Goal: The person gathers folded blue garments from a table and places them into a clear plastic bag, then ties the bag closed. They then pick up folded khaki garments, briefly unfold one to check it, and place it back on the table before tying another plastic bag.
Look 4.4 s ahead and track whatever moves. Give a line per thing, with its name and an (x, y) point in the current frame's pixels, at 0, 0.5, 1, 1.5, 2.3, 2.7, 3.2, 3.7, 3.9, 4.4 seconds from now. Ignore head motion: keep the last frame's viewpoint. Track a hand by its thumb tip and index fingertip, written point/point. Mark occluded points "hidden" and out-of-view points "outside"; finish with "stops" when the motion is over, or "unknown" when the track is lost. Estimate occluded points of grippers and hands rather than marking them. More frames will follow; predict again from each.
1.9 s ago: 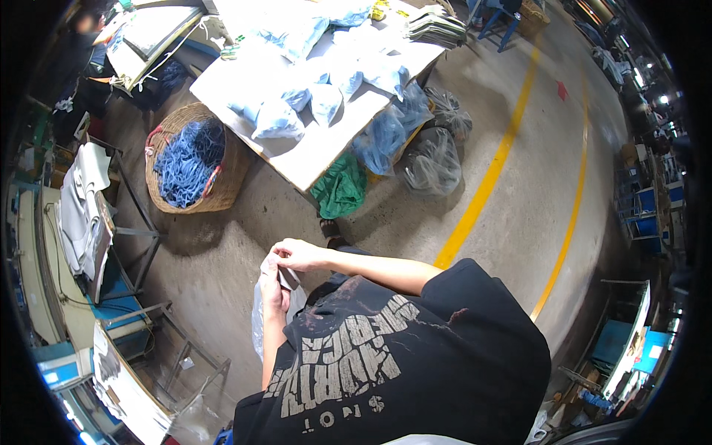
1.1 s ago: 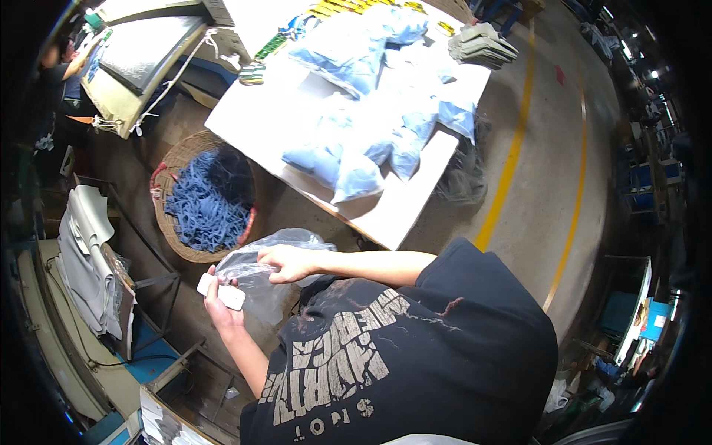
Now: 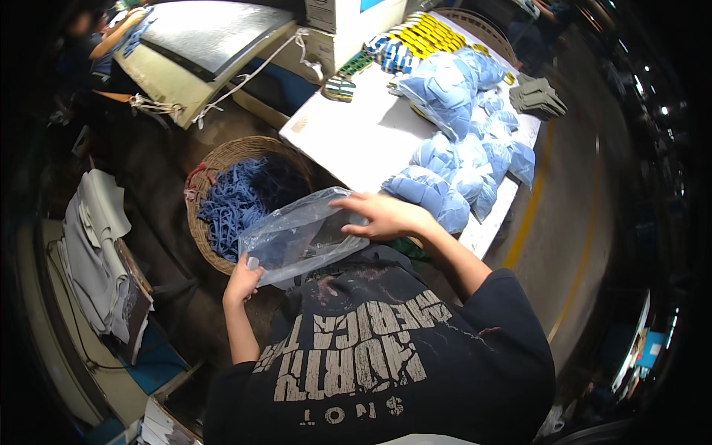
large clear plastic bag: (303, 236) (307, 217) (327, 206) (334, 199) (311, 192) (332, 198) hidden hidden hidden hidden
small white phone-like object: (253, 265) (254, 221) (277, 188) (287, 190) (334, 191) (336, 193) (339, 196) (331, 198) (326, 200) hidden
large banded cluster of bagged blue fabric: (428, 187) (431, 179) (426, 171) (443, 163) (419, 156) (422, 159) (423, 138) (420, 131) (423, 133) (333, 165)
left hand: (261, 270)/(246, 252) (259, 228)/(245, 209) (281, 196)/(282, 171) (296, 190)/(291, 166) (358, 215)/(353, 176) (315, 144)/(355, 162) (358, 155)/(376, 161) (348, 148)/(370, 152) (348, 159)/(358, 163) (343, 161)/(369, 167)
right hand: (345, 238)/(334, 204) (411, 221)/(426, 171) (423, 187)/(444, 161) (471, 186)/(453, 168) (398, 188)/(411, 165) (403, 179)/(415, 156) (403, 168)/(417, 145) (403, 158)/(421, 128) (418, 156)/(431, 131) (374, 203)/(364, 141)

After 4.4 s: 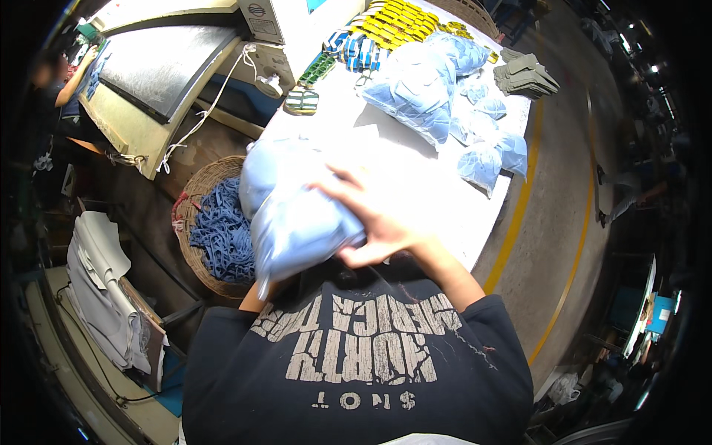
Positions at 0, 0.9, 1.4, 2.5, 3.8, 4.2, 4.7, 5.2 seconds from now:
large clear plastic bag: hidden (248, 274) (274, 260) (208, 314) (223, 218) (145, 225) (188, 183) (261, 172)
small white phone-like object: hidden hidden (224, 266) (161, 307) (129, 237) (78, 256) (151, 198) (231, 185)
large banded cluster of bagged blue fabric: (298, 211) (321, 224) (404, 192) (357, 210) (269, 188) stops
left hand: (315, 186)/(343, 190) (270, 209)/(290, 189) (232, 257)/(217, 223) (173, 336)/(131, 223) (124, 260)/(121, 146) (81, 278)/(59, 182) (156, 220)/(162, 136) (228, 205)/(254, 142)
right hand: (348, 245)/(326, 181) (350, 282)/(349, 209) (451, 224)/(420, 190) (372, 210)/(339, 190) (337, 197)/(331, 189) (364, 165)/(358, 178) (257, 39)/(230, 24) unknown

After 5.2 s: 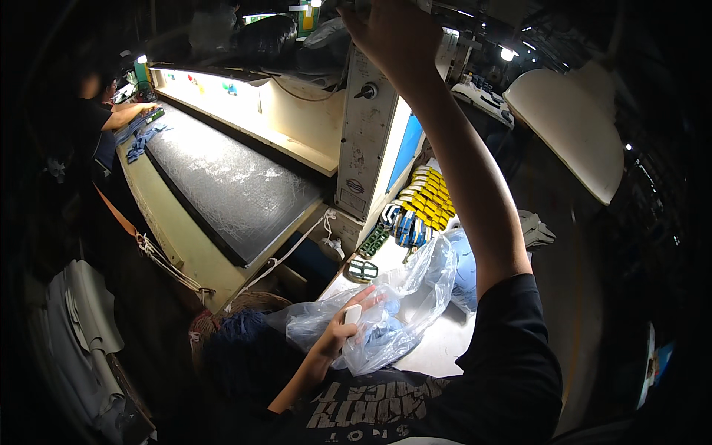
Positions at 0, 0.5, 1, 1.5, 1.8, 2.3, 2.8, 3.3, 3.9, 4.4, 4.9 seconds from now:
large clear plastic bag: (384, 311) (387, 309) (386, 310) (382, 310) (386, 310) (389, 305) (388, 307) (386, 307) (388, 294) (412, 313) (392, 336)
small white phone-like object: (353, 318) (351, 317) (351, 317) (350, 316) (349, 317) (343, 307) (342, 304) (342, 300) (319, 292) (328, 337) (327, 376)
small cluster of bagged blue fabric: (498, 265) (498, 265) (498, 265) (498, 265) (498, 265) (498, 265) (498, 265) (498, 264) (522, 274) (382, 310) (348, 306)
medium cluster of bagged blue fabric: (499, 312) (499, 312) (499, 312) (499, 312) (499, 312) (501, 309) (482, 327) stops
white paper sheet: hidden outside (377, 7) (360, 13) (352, 16) hidden hidden hidden hidden hidden hidden
left hand: (355, 333)/(372, 288) (355, 333)/(372, 291) (354, 332)/(372, 291) (353, 333)/(372, 291) (352, 331)/(371, 291) (346, 320)/(364, 283) (345, 316)/(363, 279) (347, 313)/(358, 274) (332, 312)/(316, 237) (352, 357)/(291, 237) (343, 396)/(278, 274)
right hand: (353, 19)/(383, 13) outside outside/(426, 3) (434, 7)/(437, 12) (465, 268)/(460, 247) (472, 336)/(492, 322) (478, 328)/(482, 317) (478, 276)/(505, 255) (529, 274)/(529, 268) (391, 348)/(391, 320) (357, 315)/(345, 296)

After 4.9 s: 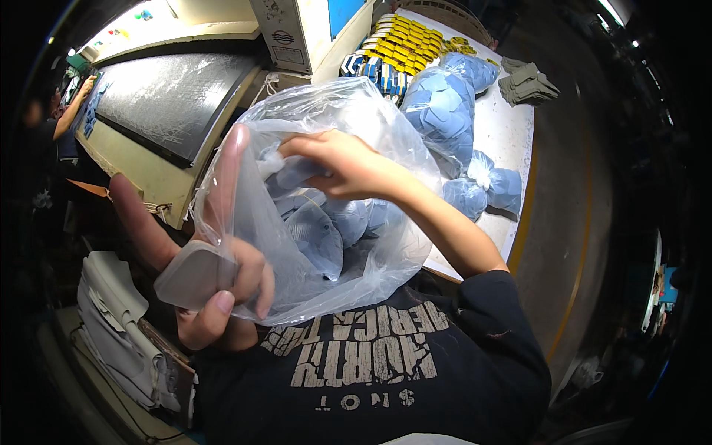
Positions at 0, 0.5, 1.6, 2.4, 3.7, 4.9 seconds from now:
large clear plastic bag: (317, 200) (333, 199) (324, 189) (337, 251) (278, 195) (346, 198)
small white phone-like object: (196, 277) (215, 266) (203, 218) (323, 192) (139, 225) (198, 207)
small cluster of bagged blue fabric: (289, 172) (305, 183) (332, 171) hidden hidden hidden
medium cluster of bagged blue fabric: (482, 187) (482, 187) (538, 198) (441, 177) (284, 187) (358, 163)
pair of large bags of blue fabric: (445, 106) (445, 106) (445, 106) (445, 106) (445, 106) (499, 152)
left hand: (232, 303)/(114, 159) (250, 307)/(145, 137) (216, 241)/(179, 144) (333, 198)/(336, 168) (152, 239)/(113, 146) (212, 232)/(183, 145)
right hand: (310, 182)/(287, 162) (282, 207)/(297, 194) (582, 221)/(563, 191) (455, 201)/(511, 149) (327, 212)/(341, 182) (554, 189)/(547, 182)

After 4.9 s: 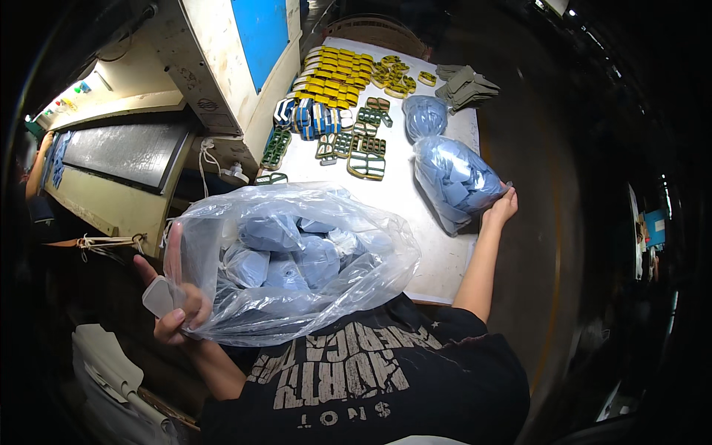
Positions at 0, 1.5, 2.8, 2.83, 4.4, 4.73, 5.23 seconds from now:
large clear plastic bag: (291, 265) (307, 254) (186, 327) (186, 327) (262, 287) (328, 317) (352, 358)
small white phone-like object: (162, 298) (183, 263) (247, 299) (254, 300) (203, 256) (193, 220) (182, 276)
pair of large bags of blue fabric: (447, 165) (464, 211) (388, 264) (367, 253) (293, 242) (339, 212) (334, 262)
left hand: (180, 318)/(135, 242) (195, 289)/(171, 197) (257, 327)/(214, 188) (273, 333)/(239, 194) (221, 286)/(182, 158) (207, 254)/(175, 107) (198, 293)/(191, 196)
right hand: (510, 187)/(502, 181) (463, 245)/(460, 243) (400, 144)/(397, 136) (392, 133)/(385, 129) (355, 289)/(344, 269) (443, 251)/(440, 247) (449, 312)/(467, 286)

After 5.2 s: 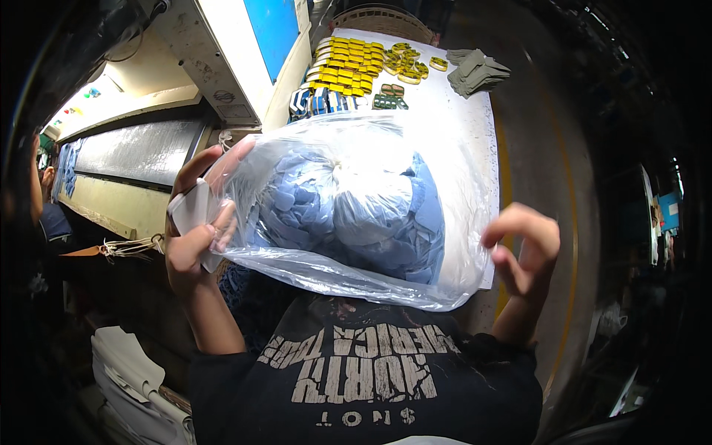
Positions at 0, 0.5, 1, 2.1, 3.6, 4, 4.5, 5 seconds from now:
large clear plastic bag: (350, 211) (361, 299) (360, 231) (355, 231) (383, 261) (375, 230) (377, 218) (393, 239)
small white phone-like object: (195, 217) (141, 226) (197, 190) (343, 317) (261, 212) (373, 274) (366, 270) (221, 287)
pair of large bags of blue fabric: (347, 206) (353, 219) (359, 196) (370, 206) (371, 196) stops
left hand: (209, 235)/(211, 142) (162, 240)/(136, 121) (215, 197)/(217, 115) (333, 327)/(351, 303) (285, 195)/(286, 157) (364, 278)/(385, 257) (363, 274)/(370, 247) (239, 259)/(198, 208)
right hand: (470, 258)/(486, 231) (535, 155)/(528, 186) (509, 139)/(515, 168) (335, 233)/(341, 202) (332, 210)/(322, 176) (396, 267)/(388, 245) (385, 232)/(386, 217) (456, 267)/(457, 259)

